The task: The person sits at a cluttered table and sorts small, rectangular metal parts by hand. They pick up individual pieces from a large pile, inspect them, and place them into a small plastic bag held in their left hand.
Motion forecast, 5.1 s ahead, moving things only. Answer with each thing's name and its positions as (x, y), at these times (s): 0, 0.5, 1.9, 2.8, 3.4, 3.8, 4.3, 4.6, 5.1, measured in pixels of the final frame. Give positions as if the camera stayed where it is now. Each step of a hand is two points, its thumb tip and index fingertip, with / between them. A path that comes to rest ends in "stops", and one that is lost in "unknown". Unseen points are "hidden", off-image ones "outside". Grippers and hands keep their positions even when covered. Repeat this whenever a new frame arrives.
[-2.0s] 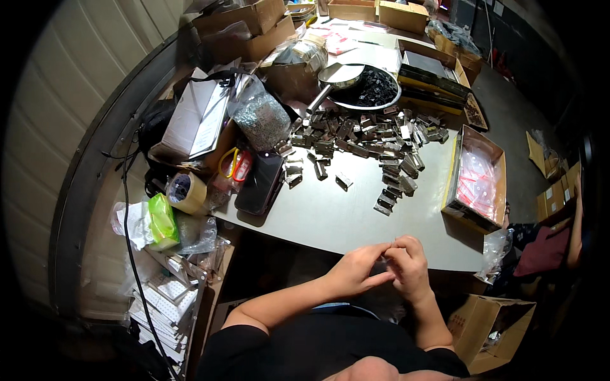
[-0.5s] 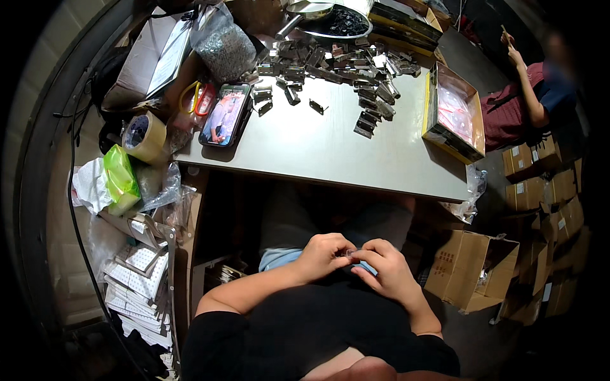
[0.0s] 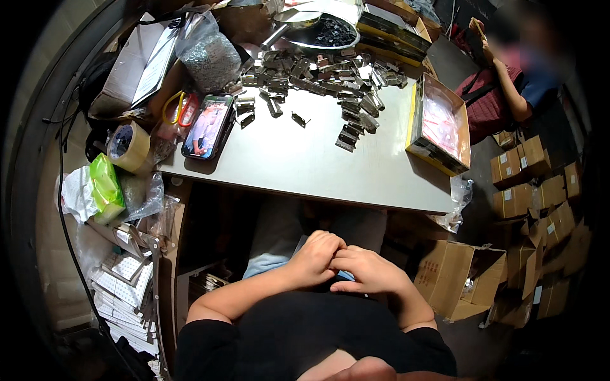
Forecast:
small clear zip bag: (325, 258) (321, 251) (349, 195) (348, 161) (338, 142) (345, 145) (344, 163) stops
small metal hinge piece: (345, 145) (345, 151) (357, 127) (375, 115) (343, 132) (346, 142) hidden hidden hidden
small metal hinge piece: hidden hidden hidden hidden (374, 98) (374, 98) (369, 108) (368, 112) (372, 115)
left hand: (336, 265)/(342, 246) (332, 264)/(329, 236) (369, 200)/(375, 186) (365, 153)/(367, 146) (351, 154)/(348, 138) (357, 158)/(355, 146) (360, 159)/(362, 150) (361, 160)/(366, 148) (359, 158)/(361, 150)
right hand: (337, 287)/(331, 268) (354, 145)/(356, 143) (363, 137)/(366, 132) (364, 119)/(369, 114) (354, 148)/(353, 141) (357, 145)/(350, 135) (380, 133)/(366, 119) (375, 134)/(369, 123) (369, 129)/(369, 126)

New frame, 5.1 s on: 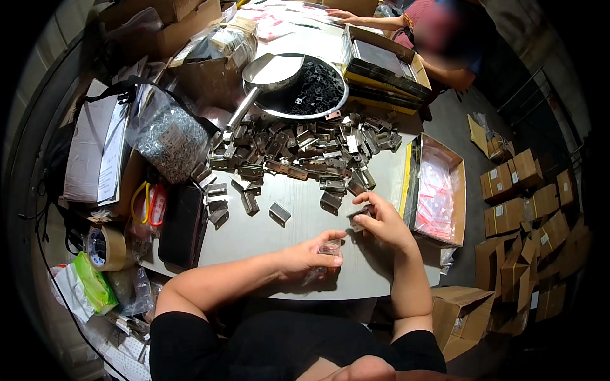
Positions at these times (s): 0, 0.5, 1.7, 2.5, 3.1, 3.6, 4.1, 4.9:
small clear zip bag: (324, 259) (319, 242) (324, 252) (327, 254) (327, 253) (330, 255) (326, 267) (328, 261)
small metal hinge piece: (359, 213) (337, 227) (339, 237) (334, 253) (330, 250) (331, 252) hidden hidden
small metal hinge piece: (331, 202) (331, 202) (331, 202) (331, 202) (331, 202) (331, 202) (331, 202) (334, 220)
left hand: (343, 261)/(346, 237) (334, 241)/(330, 235) (340, 252)/(339, 237) (343, 268)/(345, 250) (341, 265)/(343, 241) (344, 267)/(345, 232) (343, 252)/(348, 240) (346, 266)/(349, 249)
right hand: (356, 215)/(356, 209) (342, 219)/(340, 220) (344, 237)/(338, 227) (344, 261)/(336, 249) (339, 249)/(334, 240) (340, 252)/(336, 245) (341, 217)/(342, 210) (344, 222)/(347, 215)

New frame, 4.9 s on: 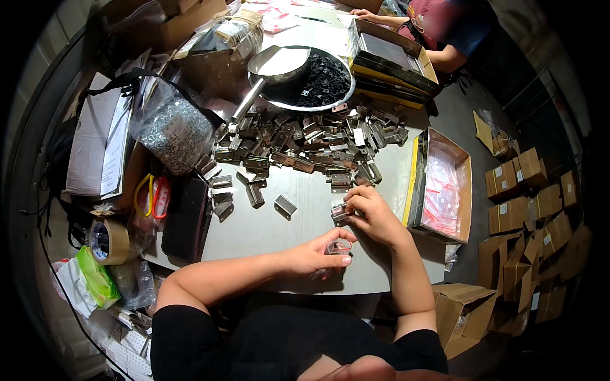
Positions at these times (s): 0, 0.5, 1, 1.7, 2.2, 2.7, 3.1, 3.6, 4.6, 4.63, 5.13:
small clear zip bag: (334, 255) (329, 249) (331, 243) (331, 243) (340, 230) (338, 227) (455, 290) hidden hidden hidden hidden
small clear zip bag: hidden hidden hidden hidden hidden hidden hidden (440, 196) (347, 210) (343, 205) (331, 208)
small metal hinge piece: (340, 213) (346, 210) (358, 207) (333, 239) hidden hidden hidden hidden hidden hidden hidden
left hand: (352, 260)/(354, 243) (348, 254)/(350, 237) (346, 253)/(345, 234) (345, 256)/(350, 228) (333, 223)/(335, 218) (330, 217)/(330, 217) (335, 230)/(333, 223) (340, 233)/(339, 223) (339, 211)/(346, 206) (336, 208)/(343, 201) (336, 208)/(338, 207)
right hand: (350, 216)/(352, 209) (353, 217)/(358, 210) (358, 226)/(363, 219) (345, 253)/(341, 243) (351, 230)/(354, 223) (355, 229)/(361, 225) (464, 297)/(467, 302) (439, 209)/(445, 199) (348, 217)/(359, 217) (349, 217)/(358, 217) (352, 208)/(353, 197)

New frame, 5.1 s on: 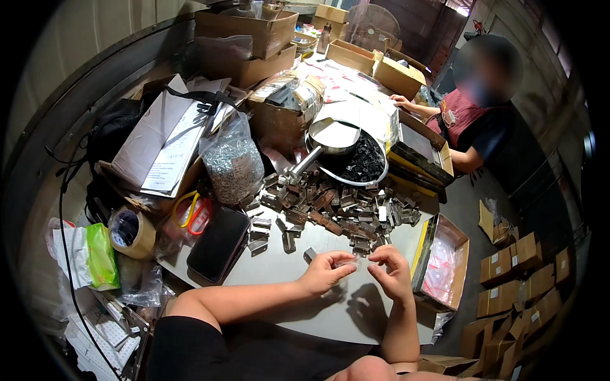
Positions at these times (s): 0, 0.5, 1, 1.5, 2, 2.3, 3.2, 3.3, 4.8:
small clear zip bag: (351, 266) (349, 283) (339, 286) (336, 283) (337, 284) (336, 284) (340, 292) stops
small metal hinge piece: (380, 252) (380, 252) (374, 250) (368, 263) (354, 268) (355, 264) (346, 283) hidden hidden
small metal hinge piece: (388, 245) (388, 245) (388, 245) (387, 245) (363, 269) (362, 271) (355, 278) hidden hidden
left hand: (355, 266)/(356, 266) (348, 290)/(354, 270) (350, 296)/(348, 278) (350, 294)/(346, 277) (349, 295)/(347, 278) (348, 295)/(347, 278) (351, 302)/(357, 284) (351, 306)/(358, 290) (353, 296)/(358, 282)
right hand: (368, 269)/(371, 260) (346, 310)/(347, 289) (372, 254)/(378, 240) (388, 254)/(385, 246) (351, 278)/(364, 254) (355, 270)/(363, 260) (350, 283)/(350, 277) (348, 288)/(347, 281) (385, 255)/(387, 250)

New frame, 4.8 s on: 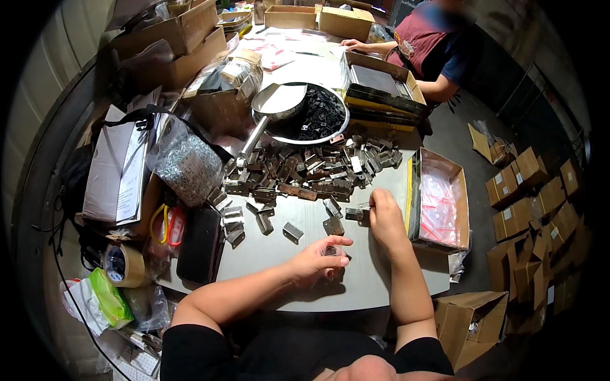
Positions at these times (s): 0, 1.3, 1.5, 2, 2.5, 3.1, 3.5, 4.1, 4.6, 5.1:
small clear zip bag: (333, 259) (332, 260) (332, 260) (330, 258) (317, 246) (332, 255) (338, 271) stops
small metal hinge piece: (355, 214) (356, 221) (359, 229) (359, 227) (337, 234) (334, 247) hidden hidden hidden hidden
small metal hinge piece: (334, 227) (334, 227) (334, 227) (334, 227) (334, 227) (334, 227) (334, 227) (341, 232) (335, 231) (339, 237)
left hand: (346, 262)/(350, 244) (349, 260)/(351, 245) (348, 260)/(350, 244) (348, 260)/(350, 244) (336, 244)/(331, 234) (347, 265)/(347, 239) (352, 280)/(355, 263) (352, 284)/(358, 268) stops
right hand: (373, 207)/(373, 202) (349, 228)/(350, 212) (354, 224)/(355, 209) (360, 236)/(351, 224) (344, 230)/(341, 226) (346, 245)/(337, 238) (344, 235)/(343, 225) (349, 234)/(347, 229) (341, 222)/(340, 223) (346, 237)/(345, 234)

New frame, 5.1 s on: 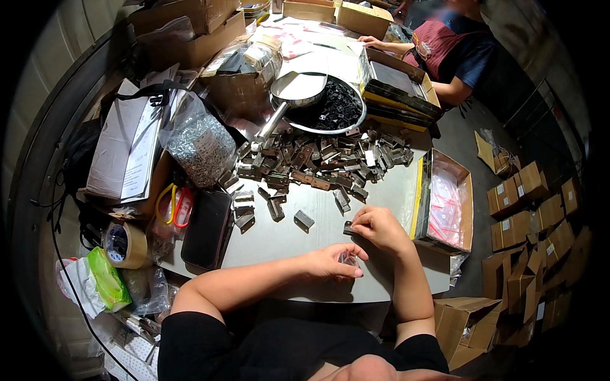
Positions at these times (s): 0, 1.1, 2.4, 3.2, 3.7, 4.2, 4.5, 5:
small clear zip bag: (349, 262) (346, 262) (325, 227) (326, 231) (338, 240) (337, 237) (337, 240) (347, 254)
small metal hinge piece: (351, 229) (353, 196) (351, 211) (338, 219) (344, 230) (343, 233) (341, 238) hidden
left hand: (361, 276)/(366, 262) (359, 275)/(365, 261) (338, 221)/(334, 212) (328, 211)/(326, 203) (354, 253)/(350, 223) (354, 251)/(344, 209) (354, 258)/(345, 212) (358, 270)/(357, 236)
right hand: (355, 230)/(354, 227) (346, 201)/(354, 197) (354, 216)/(358, 209) (344, 225)/(340, 213) (353, 232)/(351, 227) (355, 239)/(351, 229) (363, 224)/(360, 215) (345, 211)/(350, 205)

